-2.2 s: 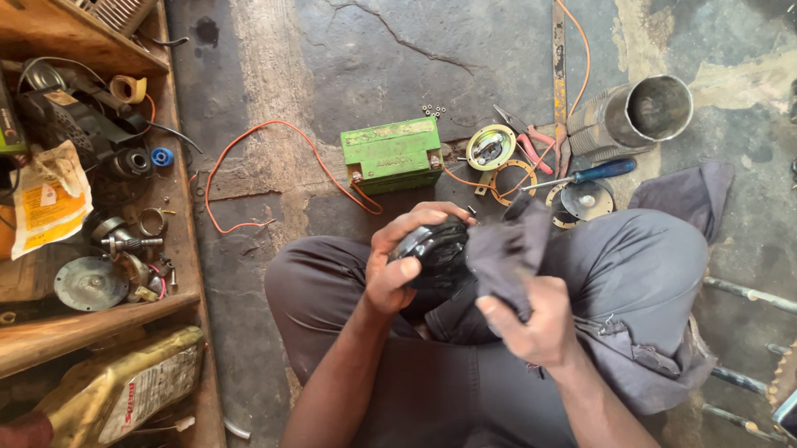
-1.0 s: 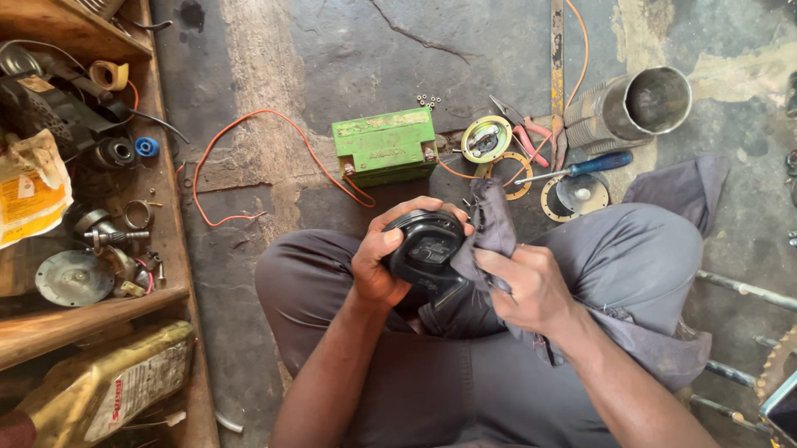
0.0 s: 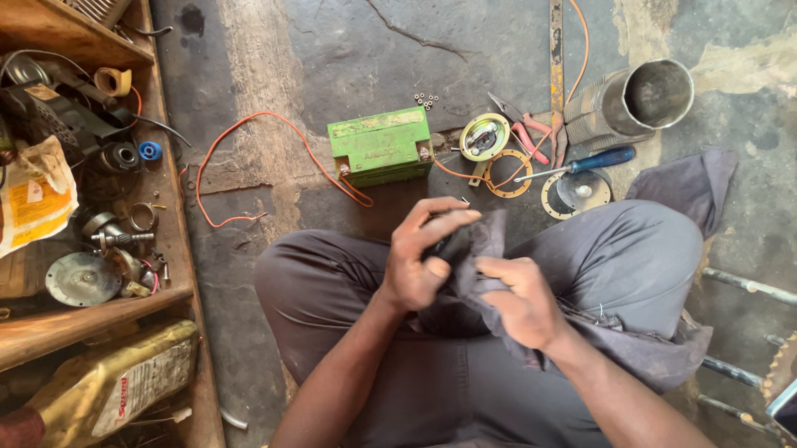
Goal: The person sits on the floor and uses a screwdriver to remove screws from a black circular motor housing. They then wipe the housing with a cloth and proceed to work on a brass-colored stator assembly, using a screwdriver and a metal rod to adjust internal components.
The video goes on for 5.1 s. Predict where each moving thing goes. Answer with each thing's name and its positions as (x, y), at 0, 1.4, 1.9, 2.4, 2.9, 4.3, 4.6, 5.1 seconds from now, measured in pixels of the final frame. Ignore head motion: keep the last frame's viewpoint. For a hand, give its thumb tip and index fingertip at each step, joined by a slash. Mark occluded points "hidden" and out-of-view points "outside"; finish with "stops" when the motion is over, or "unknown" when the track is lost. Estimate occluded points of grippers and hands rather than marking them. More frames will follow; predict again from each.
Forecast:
black round horn housing: (446, 246) (405, 220) (411, 219) (381, 217) (388, 213) (553, 103) (546, 114) (537, 108)
grey wiping cloth: (483, 259) (471, 247) (444, 259) (446, 259) (555, 270) (640, 232) (640, 233) (630, 238)
left hand: (446, 263)/(470, 213) (358, 212)/(393, 172) (361, 210)/(402, 180) (327, 213)/(356, 174) (349, 189)/(359, 159) (566, 85)/(548, 73) (556, 95)/(530, 81) (500, 151)/(497, 117)
right hand: (484, 290)/(478, 284) (453, 287)/(451, 247) (432, 305)/(426, 272) (451, 304)/(419, 276) (575, 257)/(539, 225) (679, 198)/(684, 177) (676, 197)/(683, 176) (672, 199)/(678, 175)

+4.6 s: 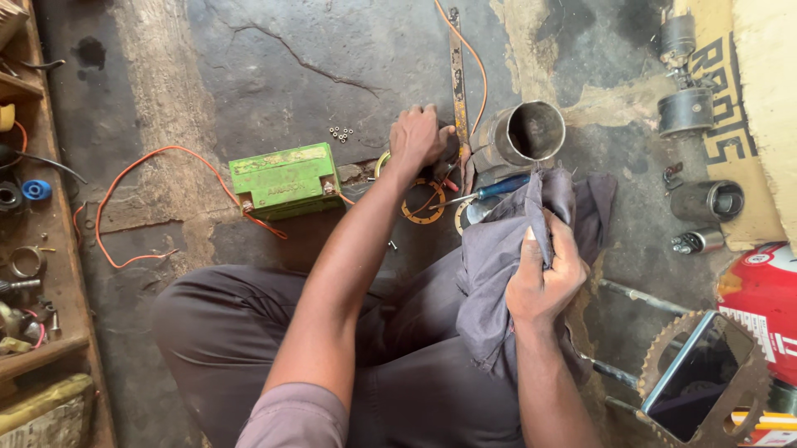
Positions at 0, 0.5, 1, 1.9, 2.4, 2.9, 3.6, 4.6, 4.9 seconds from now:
black round horn housing: (446, 146) (436, 141) (436, 141) (436, 141) (436, 141) (411, 115) (384, 112) stops
grey wiping cloth: (508, 261) (502, 266) (491, 271) (630, 391) hidden hidden hidden hidden hidden
brass stator assembly: (385, 165) (380, 160) (375, 152) (282, 194) (297, 205) (295, 209) (314, 213) (320, 211) (346, 212)
pink-handled pliers: (418, 174) (418, 174) (418, 174) (418, 174) (418, 174) (422, 155) (398, 161) stops
left hand: (454, 128)/(431, 114) (411, 179)/(405, 147) (397, 147)/(378, 133) (254, 182)/(275, 168) (258, 201)/(288, 176) (263, 200)/(286, 175) (298, 213)/(285, 172) (290, 212)/(273, 172) (310, 234)/(275, 178)
right hand: (535, 227)/(542, 208) (533, 229)/(538, 206) (526, 225)/(534, 207) (646, 370)/(666, 358) (457, 192)/(454, 179) (445, 181)/(437, 150) (431, 174)/(433, 161) (378, 201)/(381, 202) (369, 200)/(377, 196)

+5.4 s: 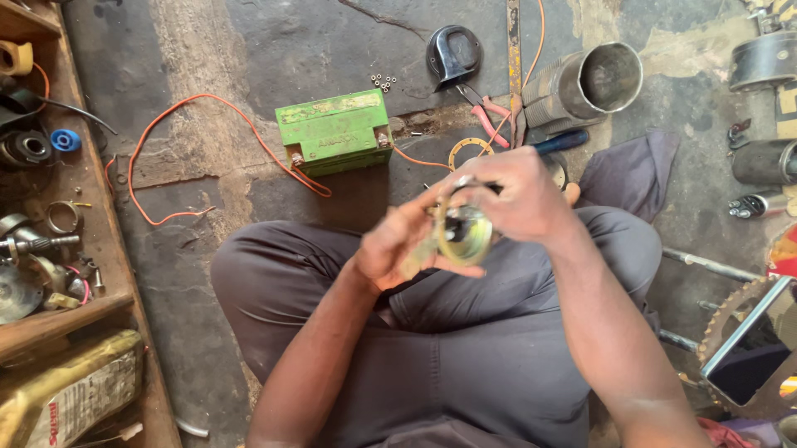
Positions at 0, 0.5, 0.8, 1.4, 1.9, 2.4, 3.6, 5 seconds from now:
brass stator assembly: (463, 225) (420, 212) (407, 208) (402, 203) (432, 226) (446, 208) (432, 173) (434, 183)
small silver wrench: (471, 183) (442, 199) (427, 214) (402, 237) (439, 212) (461, 192) (426, 208) hidden
left hand: (396, 222)/(467, 175) (413, 197)/(423, 172) (350, 178)/(404, 173) (355, 184)/(401, 166) (399, 176)/(451, 192) (443, 226)/(442, 186) (418, 200)/(405, 170) (417, 191)/(414, 177)
right hand: (457, 191)/(445, 184) (470, 210)/(450, 188) (450, 223)/(436, 214) (414, 252)/(405, 248) (470, 203)/(452, 195) (489, 188)/(481, 180) (432, 220)/(422, 220) (450, 193)/(451, 197)

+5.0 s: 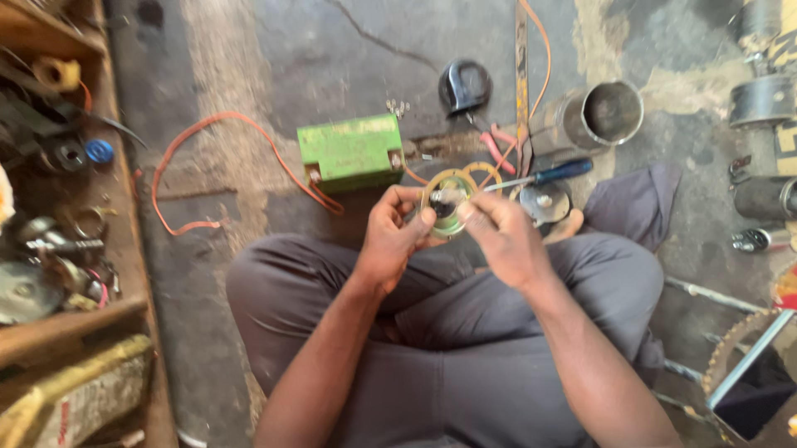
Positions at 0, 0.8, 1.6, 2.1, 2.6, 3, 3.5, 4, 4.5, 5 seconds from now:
brass stator assembly: (448, 204) (455, 207) (453, 212) (453, 209) (453, 206) (452, 207) (441, 198) (407, 181) (389, 188) (436, 215)
small silver wrench: hidden (460, 199) (461, 192) (462, 193) (462, 191) (460, 190) (505, 168) (497, 162) (430, 223) (426, 233)
left hand: (432, 211)/(430, 198) (441, 214)/(438, 204) (438, 215)/(437, 206) (437, 209)/(435, 202) (435, 210)/(433, 201) (434, 207)/(435, 201) (412, 190)/(424, 185) (368, 179)/(388, 164) (362, 183)/(372, 166) (421, 196)/(429, 183)
right hand: (463, 213)/(464, 218) (451, 204)/(457, 193) (446, 208)/(456, 193) (449, 200)/(460, 184) (449, 209)/(457, 191) (451, 205)/(456, 192) (491, 176)/(495, 166) (496, 170)/(502, 173) (441, 237)/(445, 229) (428, 252)/(426, 205)

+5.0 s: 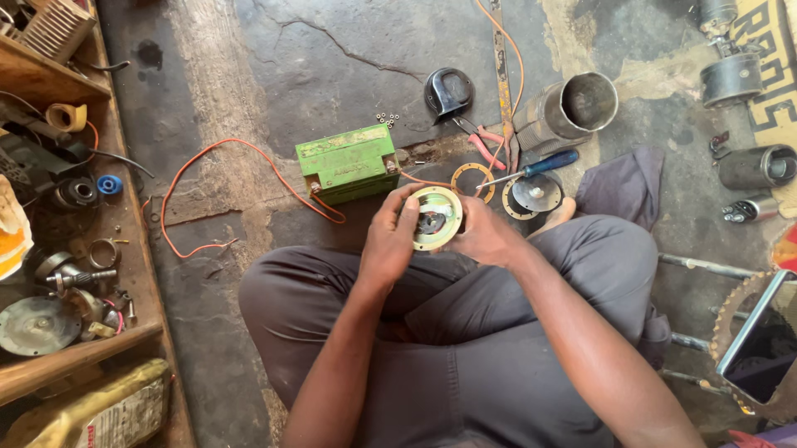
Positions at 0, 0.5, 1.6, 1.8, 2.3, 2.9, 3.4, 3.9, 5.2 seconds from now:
brass stator assembly: (432, 218) (415, 211) (400, 203) (395, 200) (388, 196) (381, 191) (383, 192) (383, 193) (391, 192)
blue-handled screwdriver: (534, 168) (534, 168) (537, 190) (549, 163) (467, 229) (457, 231) (461, 231) (464, 231) (472, 236)
left hand: (416, 200)/(423, 188) (422, 202)/(425, 186) (389, 194)/(402, 186) (387, 192)/(399, 185) (418, 204)/(395, 180) (411, 199)/(382, 170) (415, 201)/(387, 173) (413, 201)/(387, 177) (399, 196)/(397, 162)
right hand: (428, 254)/(422, 210) (479, 221)/(463, 193) (548, 185)/(551, 179) (549, 173)/(547, 151) (483, 237)/(464, 209) (476, 243)/(460, 216) (476, 240)/(461, 212) (480, 240)/(463, 214) (483, 244)/(472, 228)

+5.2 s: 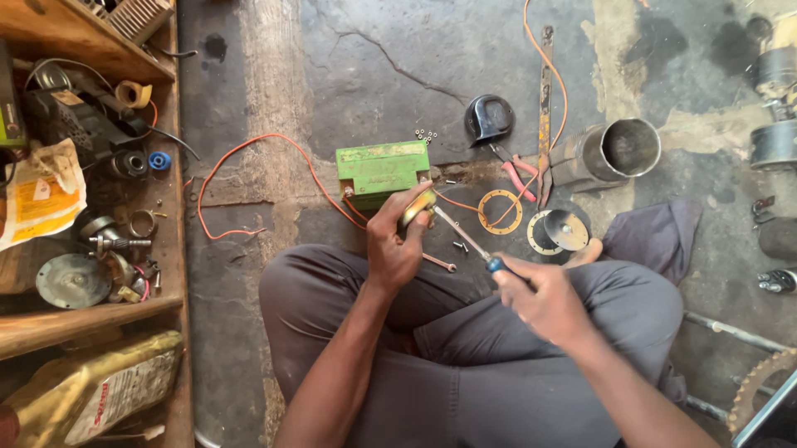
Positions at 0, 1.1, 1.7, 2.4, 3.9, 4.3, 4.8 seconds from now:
blue-handled screwdriver: (492, 263) (497, 271) (495, 278) (499, 262) (494, 270) stops
right hand: (499, 273)/(490, 255) (513, 281)/(484, 279) (510, 285)/(477, 290) (508, 285)/(512, 257) (500, 280)/(492, 293) (526, 285)/(499, 278) (509, 289)/(489, 278)

